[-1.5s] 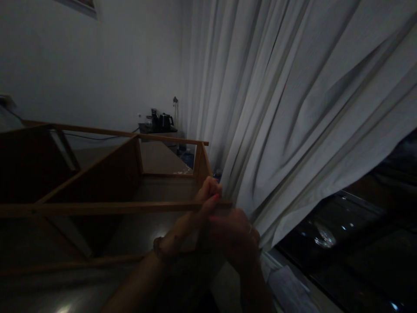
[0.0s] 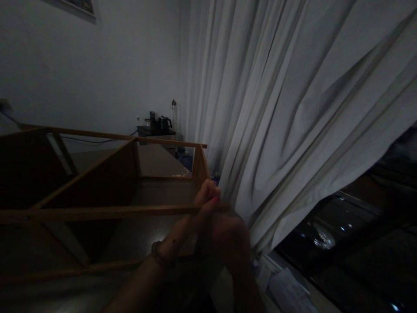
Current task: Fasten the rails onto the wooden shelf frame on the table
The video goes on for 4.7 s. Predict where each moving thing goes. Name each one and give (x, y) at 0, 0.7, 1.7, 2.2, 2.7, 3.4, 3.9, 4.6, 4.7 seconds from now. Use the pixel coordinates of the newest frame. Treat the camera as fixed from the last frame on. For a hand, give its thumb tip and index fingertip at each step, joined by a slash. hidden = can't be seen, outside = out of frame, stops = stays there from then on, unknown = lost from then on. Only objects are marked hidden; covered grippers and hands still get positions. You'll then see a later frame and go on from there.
small metal hex key: hidden hidden hidden hidden hidden (220, 227) (218, 219) (218, 215) hidden
right hand: (222, 232)/(212, 238) (222, 235)/(217, 239) (225, 238)/(224, 240) (226, 239)/(224, 240) (221, 240)/(216, 235) (230, 248)/(207, 220) (221, 244)/(206, 236) (216, 245)/(215, 240) (215, 245)/(215, 240)

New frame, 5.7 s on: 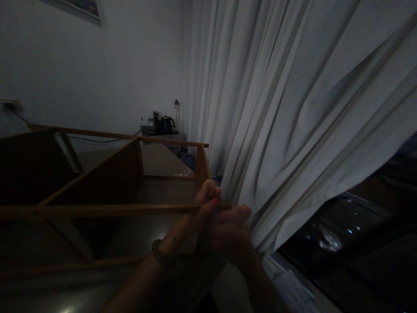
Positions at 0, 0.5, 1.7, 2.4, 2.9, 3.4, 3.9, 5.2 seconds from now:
right hand: (214, 239)/(209, 234) (216, 238)/(211, 239) (221, 241)/(217, 236) (203, 236)/(199, 236) (217, 238)/(212, 242) (223, 240)/(216, 242) (222, 237)/(216, 241) (225, 244)/(217, 248)

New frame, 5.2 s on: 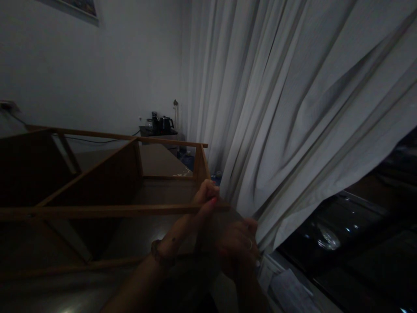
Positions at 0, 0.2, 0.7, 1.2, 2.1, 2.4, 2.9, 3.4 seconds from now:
left hand: (215, 198)/(211, 199) (217, 197)/(209, 199) (214, 204)/(210, 198) (218, 210)/(219, 200) (220, 213)/(219, 208) (221, 213)/(218, 207) (221, 215)/(218, 209) (222, 218)/(224, 200)
right hand: (224, 243)/(216, 247) (225, 242)/(219, 247) (224, 241)/(217, 246) (221, 236)/(216, 243) (220, 239)/(214, 244) (225, 239)/(219, 246) (225, 242)/(218, 246) (254, 241)/(243, 242)

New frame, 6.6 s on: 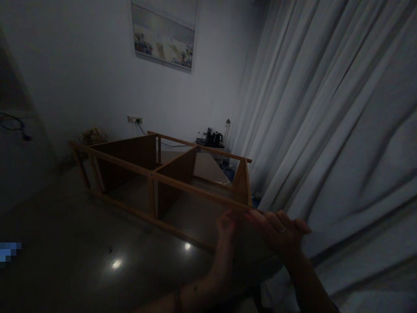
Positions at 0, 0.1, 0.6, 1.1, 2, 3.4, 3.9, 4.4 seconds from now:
left hand: (231, 220)/(230, 220) (232, 220)/(228, 221) (235, 224)/(227, 224) (241, 236)/(246, 236) (233, 200)/(265, 209) (241, 206)/(257, 209) (240, 205)/(255, 209) (241, 207)/(253, 207)

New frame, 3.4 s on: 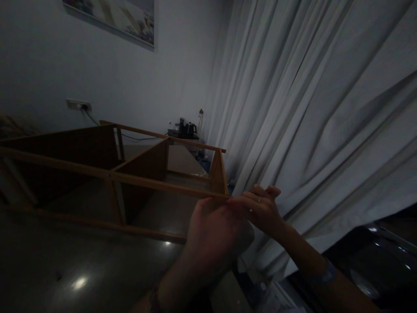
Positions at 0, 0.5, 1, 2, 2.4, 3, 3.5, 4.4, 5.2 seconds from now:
right hand: (235, 205)/(229, 202) (231, 197)/(230, 199) (231, 196)/(226, 197) (234, 201)/(228, 204) (239, 201)/(230, 206) (237, 200)/(229, 204) (239, 210)/(232, 206) (233, 204)/(232, 203) (231, 203)/(232, 203)

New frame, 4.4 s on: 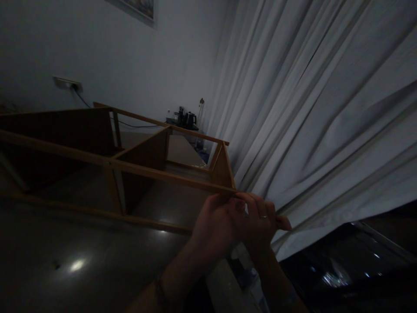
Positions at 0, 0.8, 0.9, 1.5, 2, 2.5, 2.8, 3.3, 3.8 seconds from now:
left hand: (225, 194)/(236, 196) (223, 191)/(233, 194) (224, 191)/(233, 194) (224, 192)/(234, 195) (207, 208)/(230, 207) (107, 264)/(106, 254) (17, 294)/(45, 280) outside (4, 271)/(7, 273)
right hand: (239, 198)/(237, 197) (236, 197)/(237, 197) (237, 197)/(237, 198) (245, 197)/(232, 189) unknown

